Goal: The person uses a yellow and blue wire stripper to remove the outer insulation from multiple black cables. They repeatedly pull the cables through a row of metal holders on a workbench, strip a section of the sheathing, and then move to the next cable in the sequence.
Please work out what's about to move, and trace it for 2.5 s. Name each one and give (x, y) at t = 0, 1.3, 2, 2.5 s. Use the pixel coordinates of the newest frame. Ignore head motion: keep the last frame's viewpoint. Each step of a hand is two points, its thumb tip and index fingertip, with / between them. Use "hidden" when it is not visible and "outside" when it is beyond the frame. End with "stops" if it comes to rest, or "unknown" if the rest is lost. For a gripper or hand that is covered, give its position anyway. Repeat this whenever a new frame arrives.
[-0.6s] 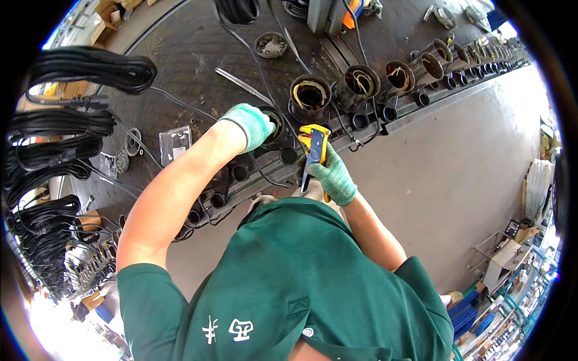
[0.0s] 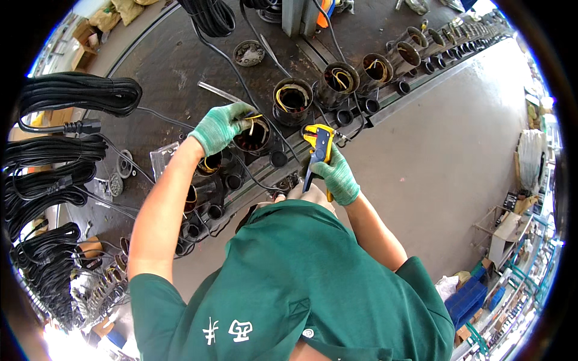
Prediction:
yellow and blue wire stripper: (321, 148) (278, 112) (266, 107) (273, 92)
black cable end with yellow inner wires: (250, 118) (242, 118) (238, 115) (237, 116)
left hand: (251, 123)/(253, 112) (239, 122)/(241, 115) (237, 120)/(238, 112) (236, 117)/(234, 111)
right hand: (313, 166)/(313, 144) (281, 127)/(268, 109) (265, 118)/(254, 110) (273, 104)/(263, 88)

